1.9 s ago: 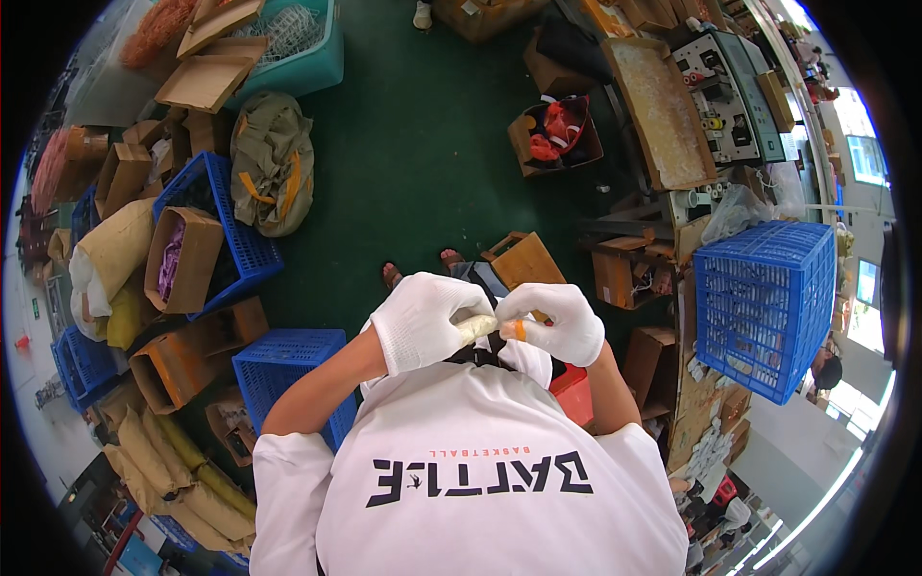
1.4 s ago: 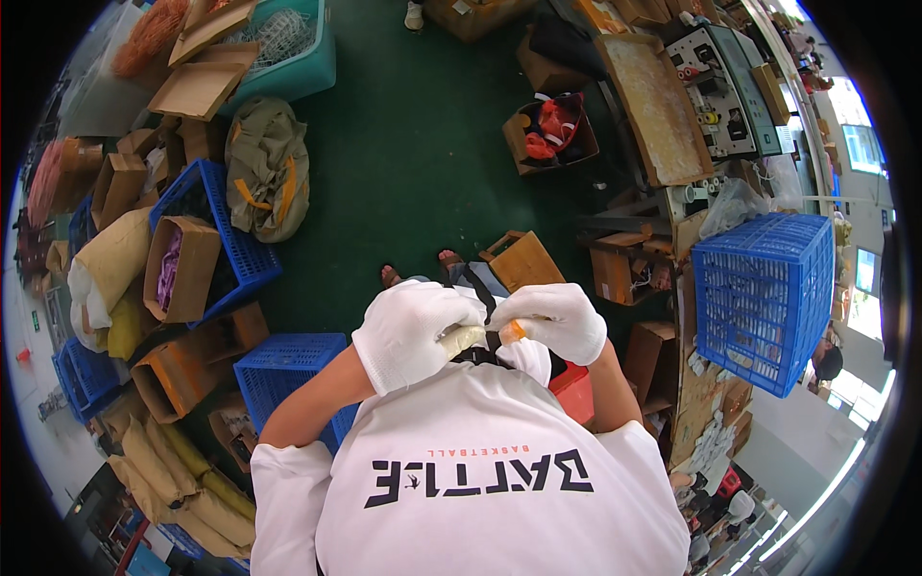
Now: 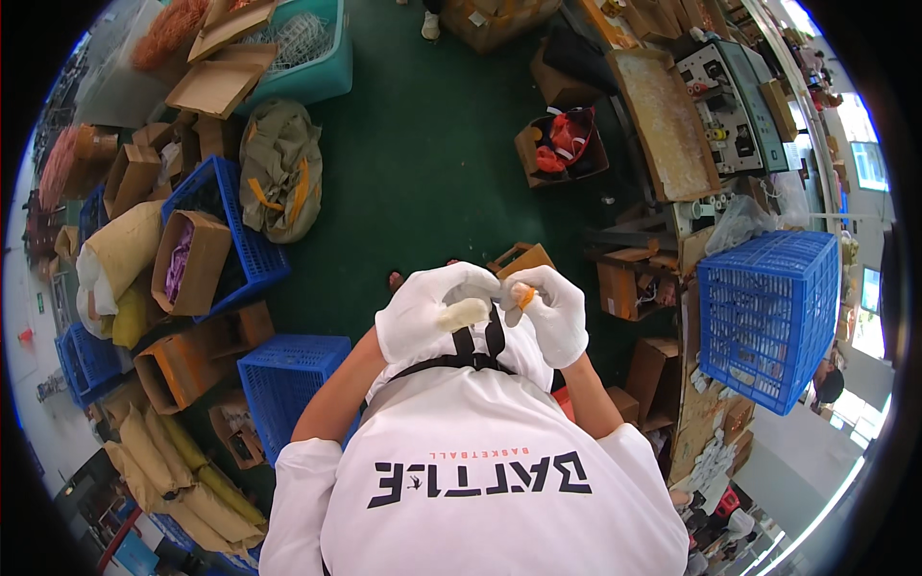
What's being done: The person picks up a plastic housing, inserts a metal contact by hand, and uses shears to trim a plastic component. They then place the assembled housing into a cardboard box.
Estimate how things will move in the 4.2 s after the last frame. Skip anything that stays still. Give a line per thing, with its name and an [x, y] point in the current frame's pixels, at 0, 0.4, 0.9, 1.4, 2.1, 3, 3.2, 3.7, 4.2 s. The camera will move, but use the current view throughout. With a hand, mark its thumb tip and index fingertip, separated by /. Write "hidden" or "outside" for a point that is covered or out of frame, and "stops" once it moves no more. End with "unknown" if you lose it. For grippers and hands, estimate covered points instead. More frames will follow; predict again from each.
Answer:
thin strip of tape: hidden hidden hidden hidden hidden [488, 302] [443, 318] hidden hidden
left hand: [494, 313]/[494, 296] [495, 306]/[496, 271] [487, 293]/[495, 266] [493, 300]/[500, 288] [500, 314]/[510, 300] [468, 314]/[465, 300] [418, 315]/[418, 279] [384, 211]/[388, 178] [436, 66]/[442, 61]
right hand: [515, 292]/[508, 291] [520, 286]/[511, 273] [517, 295]/[507, 276] [521, 277]/[513, 261] [541, 272]/[539, 249] [525, 287]/[516, 288] [491, 279]/[479, 275] [425, 183]/[430, 196] [440, 79]/[438, 89]

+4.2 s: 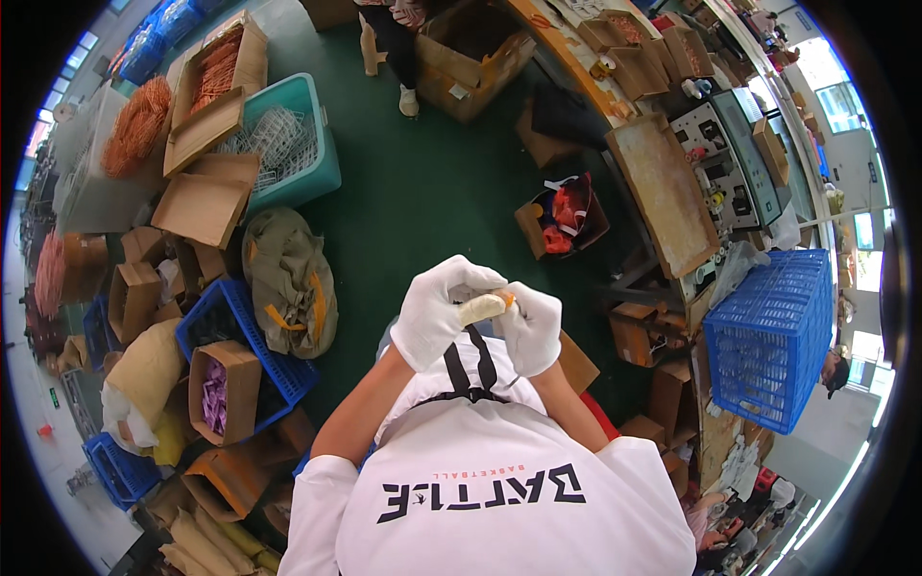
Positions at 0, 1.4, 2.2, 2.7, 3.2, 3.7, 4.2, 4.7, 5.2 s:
orange-handled scissors: [542, 22] [542, 22] [542, 22] [542, 22] [538, 45] [528, 22] [529, 3] [521, 4] [520, 1]
thin strip of tape: hidden [477, 91] [525, 37] [519, 22] [545, 31] [553, 23] [542, 5] outside outside
left hand: [498, 304]/[499, 289] [448, 87]/[452, 80] [514, 30]/[521, 32] [514, 4]/[517, 10] [529, 48]/[530, 41] [526, 25]/[521, 24] [529, 5]/[524, 12] [520, 8]/[515, 10] [529, 3]/[518, 10]
right hand: [496, 299]/[494, 307] [499, 110]/[505, 87] [536, 47]/[533, 38] [537, 34]/[532, 28] [559, 40]/[554, 36] [565, 33]/[562, 28] [557, 16]/[550, 11] [550, 7]/[546, 5] [544, 7]/[541, 4]

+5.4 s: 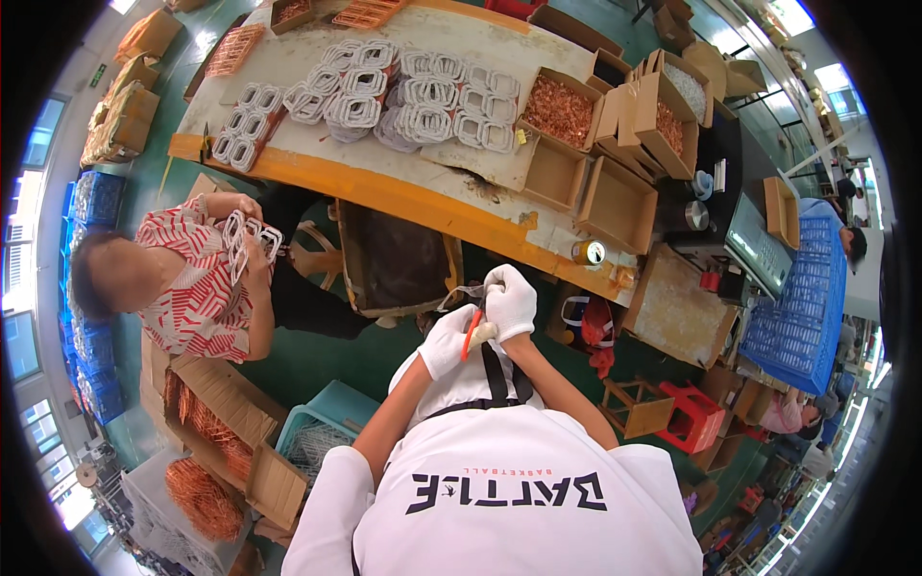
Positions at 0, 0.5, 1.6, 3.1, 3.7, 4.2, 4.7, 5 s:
orange-handled scissors: [474, 325] [476, 318] [482, 320] [479, 317] [466, 306] [491, 327] [498, 334] [500, 335]
thin strip of tape: [461, 289] [465, 289] [472, 290] [486, 287] [472, 281] [465, 277] [478, 282] [478, 293]
left hand: [494, 329]/[486, 329] [503, 329]/[488, 329] [511, 327]/[483, 333] [501, 313]/[489, 330] [470, 299]/[485, 299] [516, 359]/[500, 322] [524, 364]/[499, 334] [525, 364]/[503, 330]
right hand: [499, 287]/[492, 283] [498, 284]/[492, 283] [504, 285]/[498, 286] [514, 302]/[506, 304] [514, 302]/[504, 306] [524, 289]/[511, 291] [530, 290]/[522, 292] [526, 294]/[523, 297]

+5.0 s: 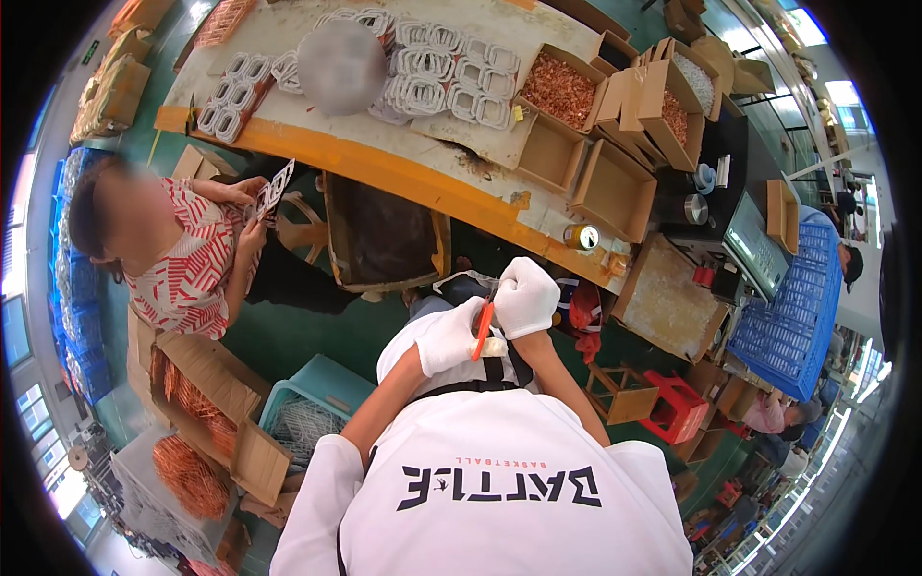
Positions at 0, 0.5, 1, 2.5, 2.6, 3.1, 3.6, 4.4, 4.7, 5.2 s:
orange-handled scissors: [486, 320] [490, 318] [485, 327] [445, 328] [435, 330] [415, 342] [417, 341] [354, 389] [345, 380] [347, 324]
thin strip of tape: [464, 275] [472, 277] [464, 282] [435, 305] [424, 309] [409, 319] [394, 328] [264, 224] stops
left hand: [510, 352]/[488, 314] [514, 342]/[492, 318] [509, 345]/[493, 326] [465, 357]/[460, 313] [456, 360]/[449, 315] [443, 357]/[417, 326] [444, 358]/[415, 340] [370, 386]/[366, 379] [362, 376]/[354, 368] [373, 316]/[349, 320]
right hand: [515, 278]/[512, 282] [515, 284]/[514, 290] [514, 292]/[509, 294] [456, 286]/[452, 291] [442, 287]/[440, 294] [415, 303]/[410, 308] [421, 294]/[418, 298] [339, 284]/[339, 297] [350, 283]/[343, 294] [377, 289]/[364, 289]

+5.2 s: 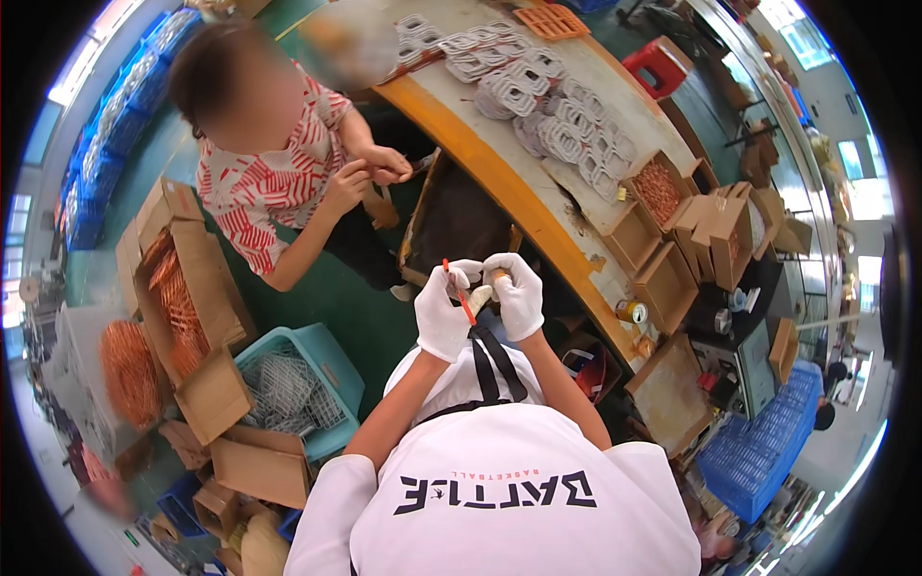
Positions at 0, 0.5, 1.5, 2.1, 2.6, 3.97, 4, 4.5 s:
orange-handled scissors: [460, 289] [547, 296] [551, 271] [537, 289] [536, 299] [578, 293] [574, 288] [549, 235]
left hand: [488, 292]/[466, 286] [539, 305]/[547, 298] [575, 282]/[556, 277] [565, 299]/[548, 300] [568, 315]/[545, 307] [589, 303]/[575, 300] [584, 299]/[570, 294] [538, 246]/[534, 236]
right hand: [495, 273]/[486, 268] [546, 274]/[545, 264] [565, 281]/[559, 302] [561, 284]/[572, 284] [573, 266]/[580, 275] [643, 275]/[632, 257] [643, 278]/[633, 263] [661, 342]/[644, 351]

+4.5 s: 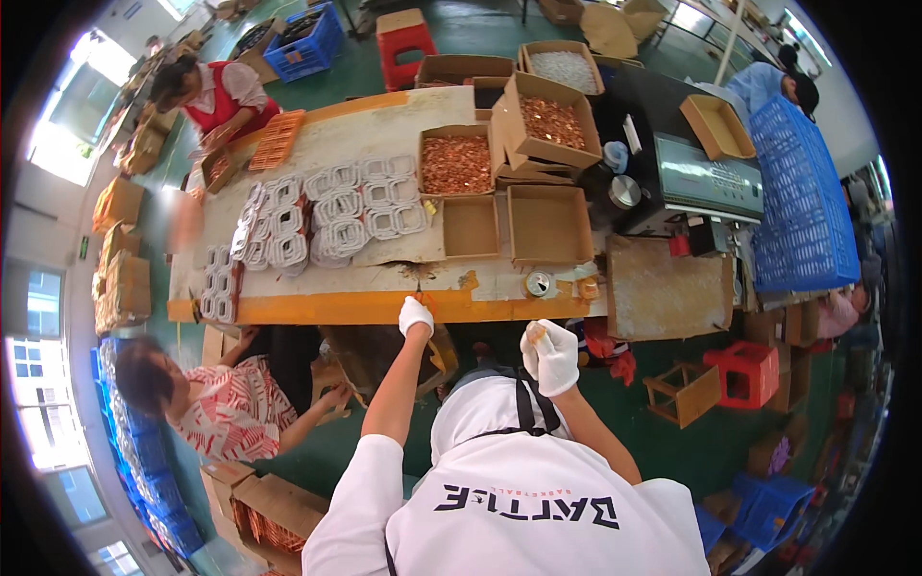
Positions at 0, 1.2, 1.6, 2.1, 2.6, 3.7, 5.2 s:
left hand: [425, 307]/[415, 303] [524, 383]/[518, 356] [594, 472]/[595, 450] [684, 529]/[696, 495] [726, 535]/[725, 535] [817, 440]/[812, 440] [846, 357]/[842, 362]
right hand: [532, 323]/[524, 348] [526, 364]/[516, 385] [558, 445]/[554, 444] [660, 492]/[652, 487] [723, 533]/[726, 517] [800, 441]/[800, 436] [832, 363]/[827, 360]

